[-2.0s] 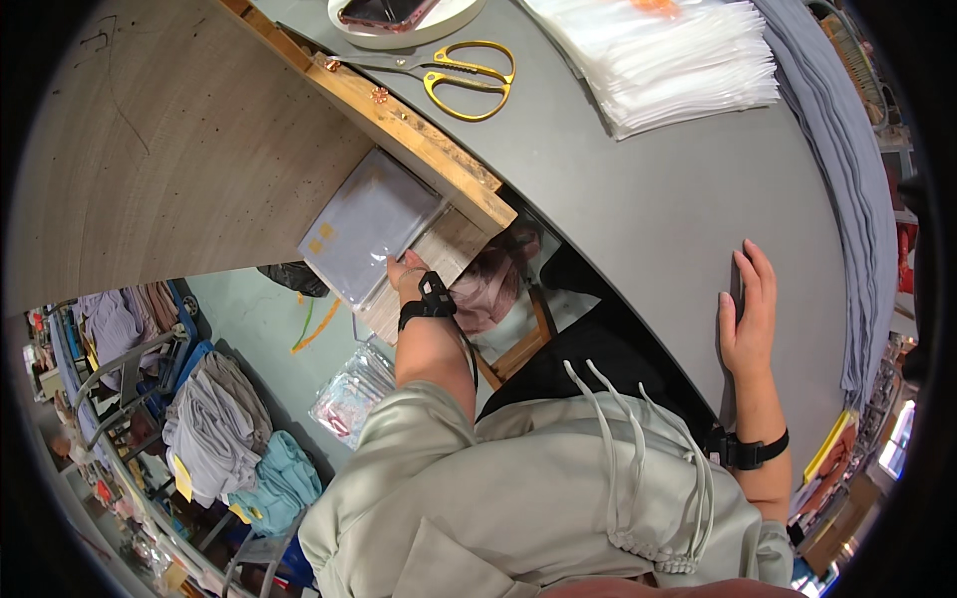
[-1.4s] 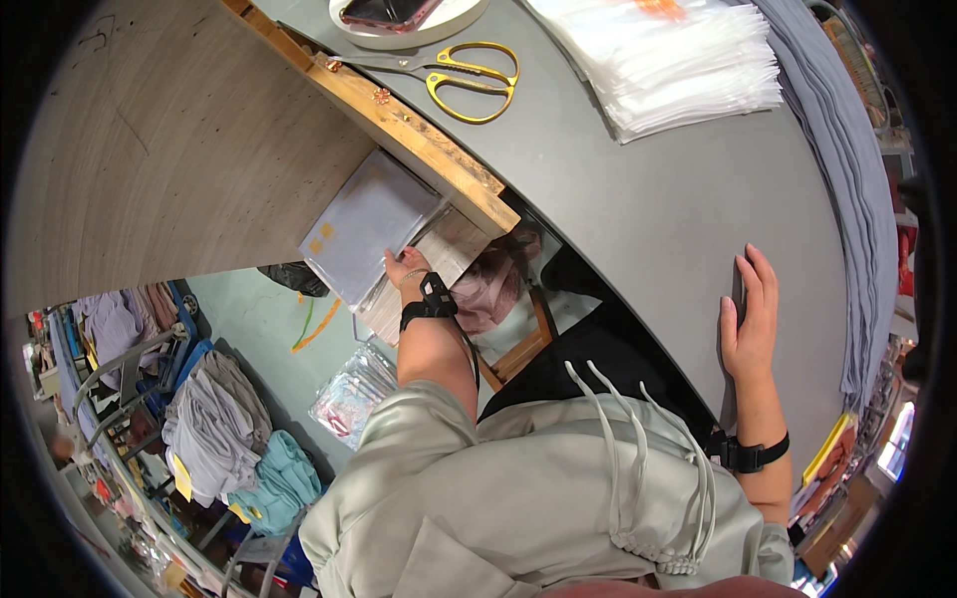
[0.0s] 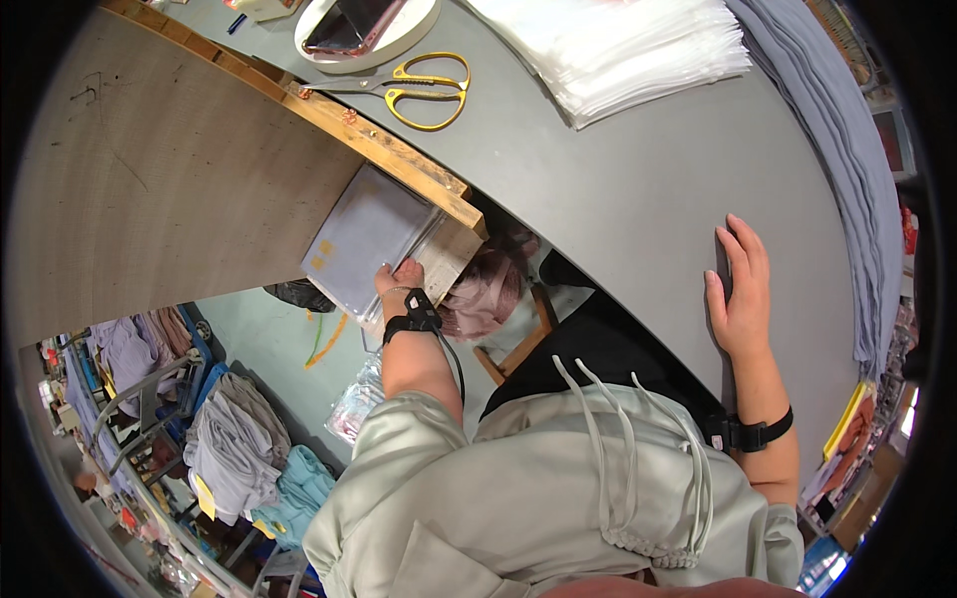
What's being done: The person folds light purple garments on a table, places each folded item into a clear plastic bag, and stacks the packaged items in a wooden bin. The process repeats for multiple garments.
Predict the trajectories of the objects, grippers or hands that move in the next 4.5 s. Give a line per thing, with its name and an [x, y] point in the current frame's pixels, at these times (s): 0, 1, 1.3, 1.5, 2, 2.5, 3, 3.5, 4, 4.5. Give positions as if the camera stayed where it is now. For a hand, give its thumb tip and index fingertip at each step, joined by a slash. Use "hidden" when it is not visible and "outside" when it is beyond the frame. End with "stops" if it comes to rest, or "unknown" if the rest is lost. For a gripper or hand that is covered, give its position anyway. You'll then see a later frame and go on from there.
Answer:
light purple garment packaged in clear bag: [366, 239] [365, 241] [372, 260] stops
light purple garment with red tag: [867, 157] [867, 157] [867, 157] [867, 157] [868, 140] [881, 161] [907, 268] [752, 189] [810, 179] [866, 307]
left hand: [385, 265]/[401, 263] [374, 267]/[389, 264] [429, 277]/[435, 285] [484, 310]/[488, 311] [801, 186]/[788, 178] unknown

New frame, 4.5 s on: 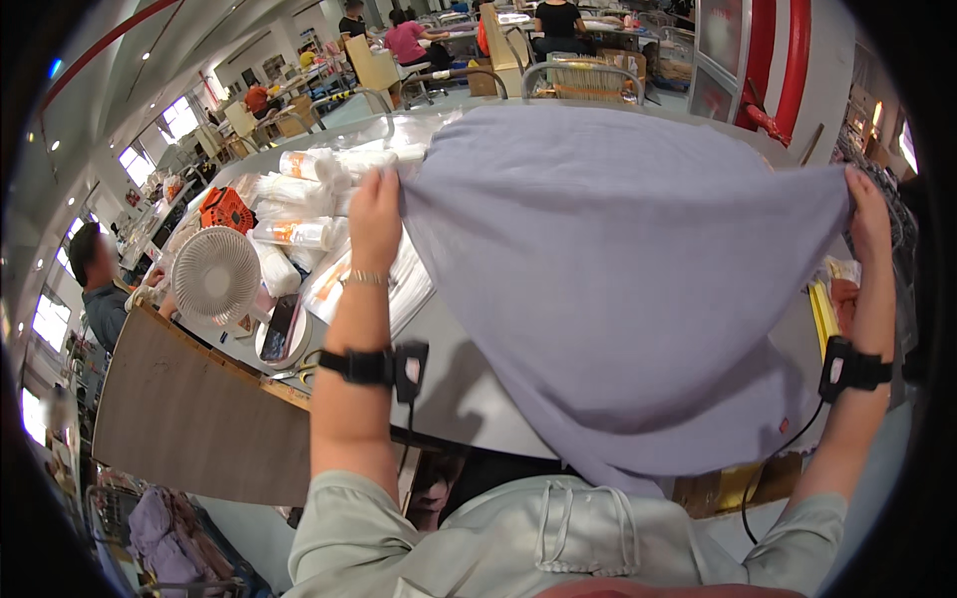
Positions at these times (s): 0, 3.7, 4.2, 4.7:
light purple garment with red tag: [621, 292] [570, 255] [622, 245] [708, 227]
left hand: [392, 172]/[396, 185] [284, 31]/[292, 35] unknown
right hand: [846, 165]/[836, 167] [850, 108]/[843, 92] unknown

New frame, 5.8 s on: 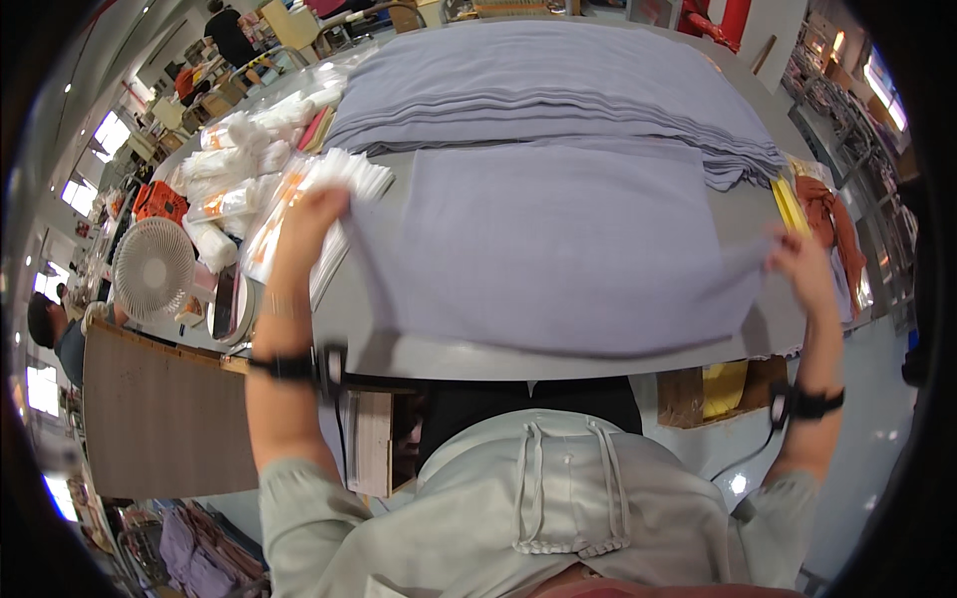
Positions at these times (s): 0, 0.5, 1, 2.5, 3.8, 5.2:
light purple garment with red tag: [556, 251] [574, 184] [585, 134] [569, 282] [557, 282] [545, 274]

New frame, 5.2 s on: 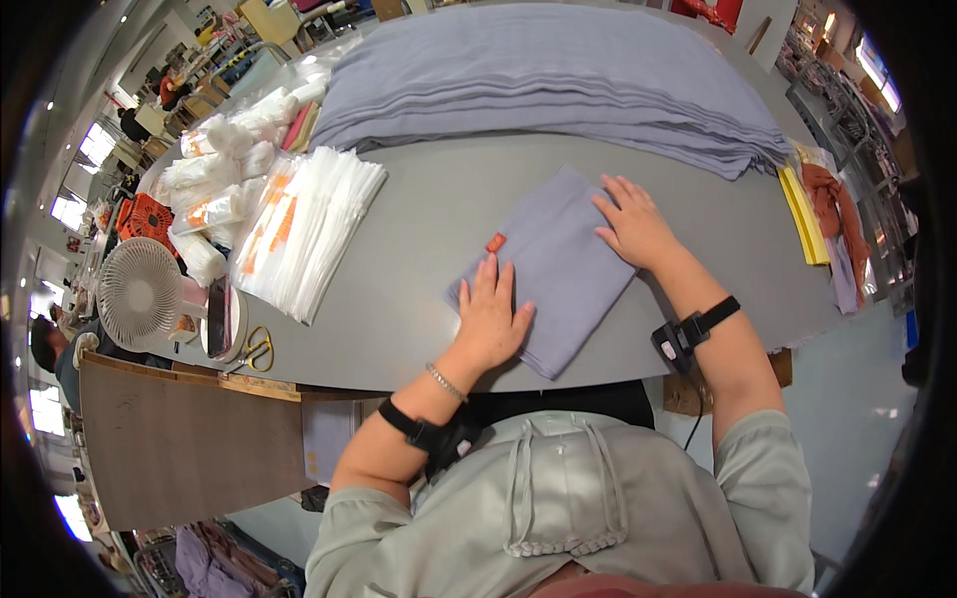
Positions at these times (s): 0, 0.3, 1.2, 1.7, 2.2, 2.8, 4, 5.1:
light purple garment with red tag: [553, 272] [564, 274] [568, 268] [564, 256] [565, 255] [563, 255] [556, 278] [537, 343]
clear plastic zip bag: hidden hidden hidden [284, 215] [271, 216] [272, 220] [463, 268] [505, 245]
left hand: [525, 309]/[504, 266] [544, 313]/[545, 262] [550, 304]/[545, 273] [300, 235]/[301, 241] [287, 229]/[283, 236] [263, 230]/[263, 225] [554, 305]/[559, 295] [504, 278]/[505, 248]
right hand: [600, 231]/[595, 197] [570, 216]/[563, 190] [554, 308]/[551, 251] [591, 272]/[568, 229] [591, 273]/[570, 230] [587, 272]/[568, 229] [571, 295]/[569, 253] [564, 342]/[527, 310]

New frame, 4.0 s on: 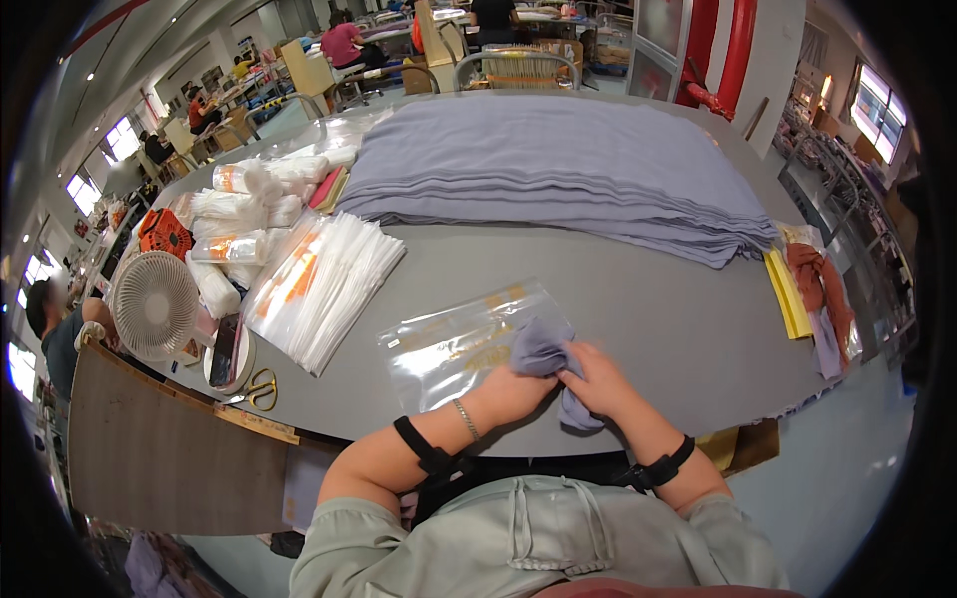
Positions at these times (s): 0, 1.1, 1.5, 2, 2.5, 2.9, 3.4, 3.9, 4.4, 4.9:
light purple garment with red tag: [550, 359] [528, 417] [610, 358] [562, 341] [562, 347] [559, 350] [545, 366] [534, 356] stops
clear plastic zip bag: [467, 344] [507, 326] [570, 329] [565, 341] [563, 350] [560, 353] [545, 369] [536, 357] stops
left hand: [547, 383]/[552, 374] [503, 356]/[507, 329] [539, 398]/[547, 361] [595, 448]/[590, 408] [549, 462]/[554, 417] [569, 493]/[589, 462] [573, 358]/[575, 320] [589, 365]/[593, 330] [588, 346]/[591, 317] [591, 356]/[589, 318]
right hand: [563, 374]/[564, 337] [554, 417]/[522, 386] [624, 361]/[627, 322] [569, 378]/[585, 332] [566, 407]/[572, 356] [509, 436]/[489, 403] [580, 388]/[604, 339] [587, 396]/[602, 357] [627, 370]/[621, 347] [605, 367]/[616, 344]

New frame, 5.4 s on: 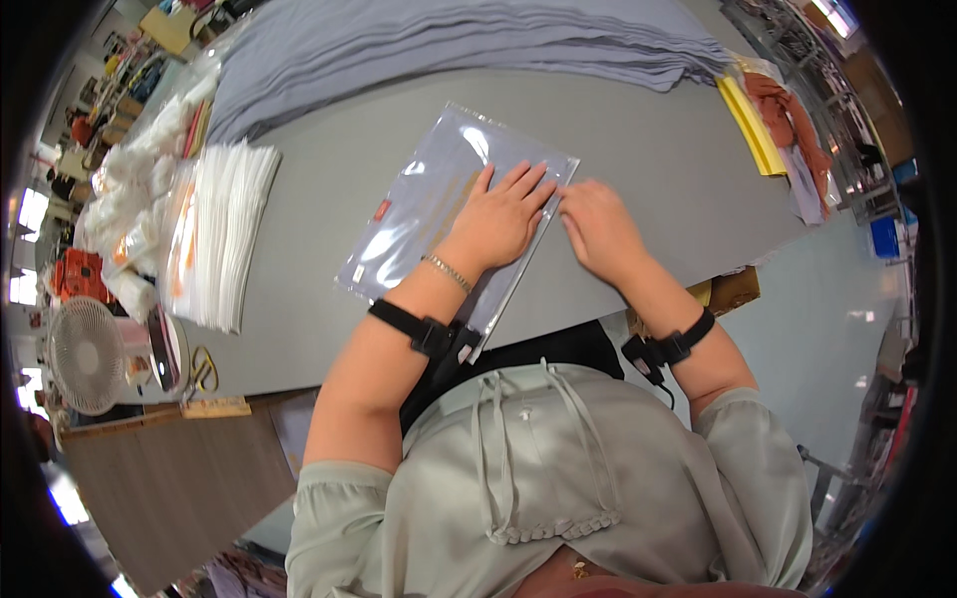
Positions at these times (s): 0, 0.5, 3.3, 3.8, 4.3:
light purple garment with red tag: [456, 227] [444, 219] [308, 432] stops
clear plastic zip bag: [458, 229] [445, 222] [311, 432] stops
left hand: [534, 214]/[548, 181] [469, 276]/[464, 232] [339, 443]/[341, 435] [422, 408]/[418, 406] [414, 413]/[417, 417]
right hand: [563, 227]/[562, 217] [484, 342]/[479, 337] unknown

